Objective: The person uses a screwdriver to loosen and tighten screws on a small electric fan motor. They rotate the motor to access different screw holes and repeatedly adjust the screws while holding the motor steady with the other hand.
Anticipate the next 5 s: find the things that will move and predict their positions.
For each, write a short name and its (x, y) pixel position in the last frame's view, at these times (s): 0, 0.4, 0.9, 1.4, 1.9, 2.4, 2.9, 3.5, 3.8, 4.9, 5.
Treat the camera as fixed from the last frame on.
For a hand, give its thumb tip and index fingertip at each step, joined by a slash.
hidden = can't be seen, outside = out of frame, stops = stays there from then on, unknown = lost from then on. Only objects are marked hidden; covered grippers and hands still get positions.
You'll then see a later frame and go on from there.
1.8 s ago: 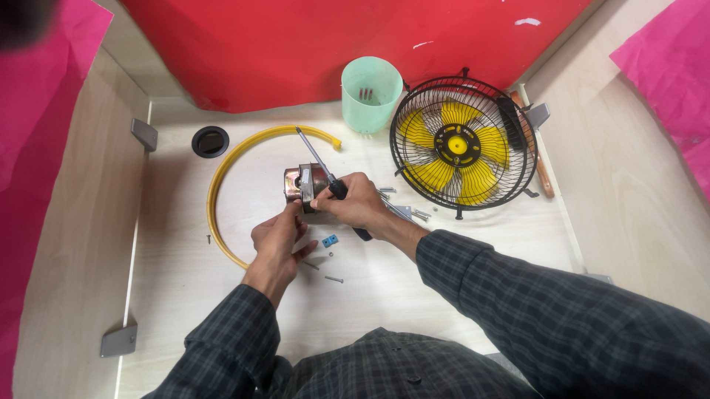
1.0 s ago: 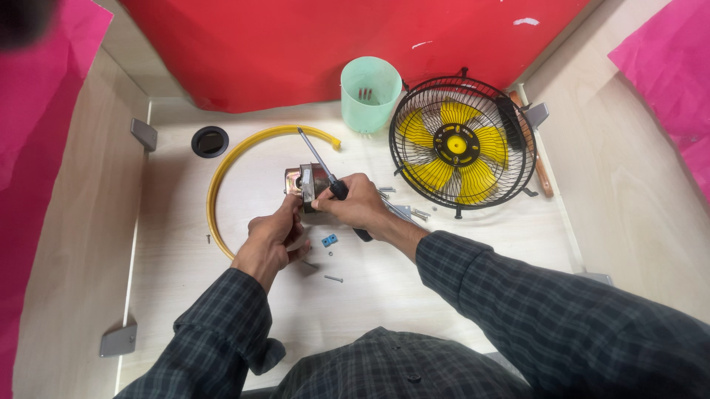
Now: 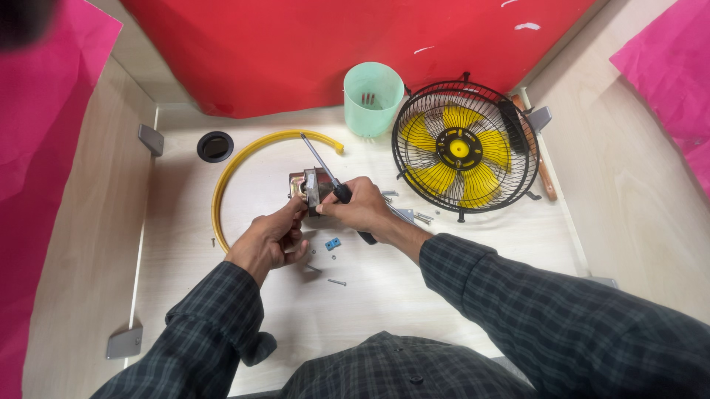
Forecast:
black-handled screwdriver: (338, 187) (339, 187) (336, 184) (335, 183) (335, 183) (351, 187) (372, 217) (373, 212) (373, 212) (364, 222) (364, 221)
right hand: (322, 210)/(327, 212) (322, 211)/(328, 213) (317, 206)/(323, 208) (316, 205)/(323, 208) (317, 205)/(323, 207) (337, 201)/(339, 207) (384, 232)/(384, 231) (388, 227)/(385, 224) (386, 225)/(382, 205) (364, 236)/(369, 223) (365, 235)/(368, 223)

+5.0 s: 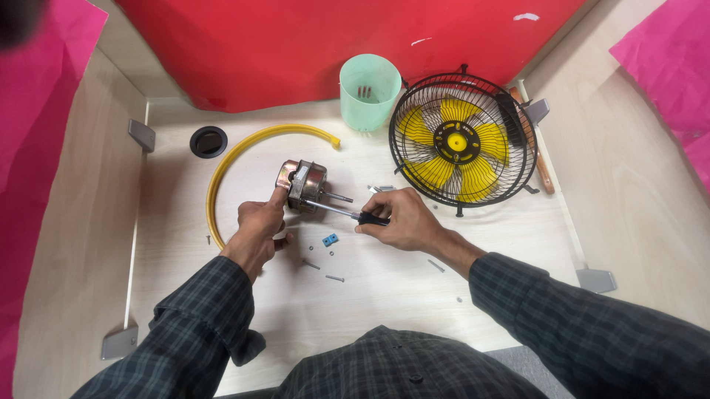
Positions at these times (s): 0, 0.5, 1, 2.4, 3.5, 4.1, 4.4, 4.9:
small metal fan motor: (302, 184) (302, 184) (301, 185) (307, 190) (320, 198) (324, 192) stops
black-handled screwdriver: (361, 217) (361, 217) (361, 217) (379, 183) (369, 198) (383, 205) (377, 213) (372, 210)
long silver screw: (312, 264) (312, 264) (312, 264) (312, 264) (312, 264) (312, 264) (312, 265) (311, 215)
left hand: (285, 190)/(288, 212) (287, 188)/(287, 211) (286, 191)/(289, 214) (295, 188)/(298, 195) (299, 190)/(300, 189) (305, 236)/(293, 238) (311, 263)/(297, 259) (308, 222)/(308, 215)
right hand: (361, 231)/(365, 218) (359, 233)/(365, 214) (356, 231)/(357, 220) (363, 190)/(355, 184) (370, 196)/(343, 193) (373, 202)/(359, 201) (368, 208)/(358, 209) (352, 208)/(353, 211)

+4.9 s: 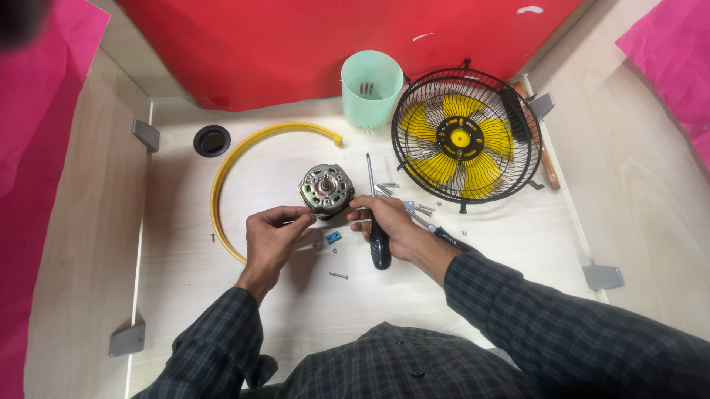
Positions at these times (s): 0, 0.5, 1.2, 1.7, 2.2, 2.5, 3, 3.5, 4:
small metal fan motor: (326, 191) (326, 191) (324, 189) (320, 189) (329, 193) (334, 194) stops
black-handled screwdriver: (374, 207) (374, 208) (372, 200) (373, 190) (372, 202) (376, 201) (384, 211) (391, 220) (390, 210)
small metal nut: (315, 245) (315, 245) (315, 245) (315, 245) (315, 245) (315, 245) (315, 245) (315, 245) (317, 217)
left hand: (310, 219)/(310, 213) (311, 217)/(308, 213) (330, 223)/(310, 166) (325, 211)/(315, 176) (340, 196)/(326, 153) (347, 196)/(336, 151) (307, 201)/(304, 186) (315, 251)/(307, 239) (313, 222)/(312, 222)
right hand: (353, 205)/(355, 208) (353, 204)/(355, 207) (360, 195)/(353, 200) (350, 180)/(355, 191) (345, 181)/(348, 197) (350, 187)/(347, 201) (368, 198)/(360, 205) (373, 205)/(379, 221) (353, 208)/(356, 212)

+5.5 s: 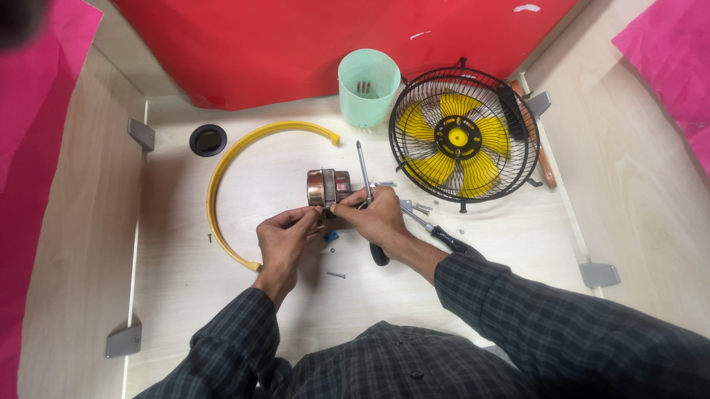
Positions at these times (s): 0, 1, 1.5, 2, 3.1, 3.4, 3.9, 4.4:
left hand: (315, 212)/(316, 211) (318, 217)/(318, 214) (318, 211)/(317, 214) (317, 211)/(317, 214) (321, 217)/(319, 213) (319, 214)/(318, 215) (319, 211)/(317, 214) (332, 214)/(315, 210)

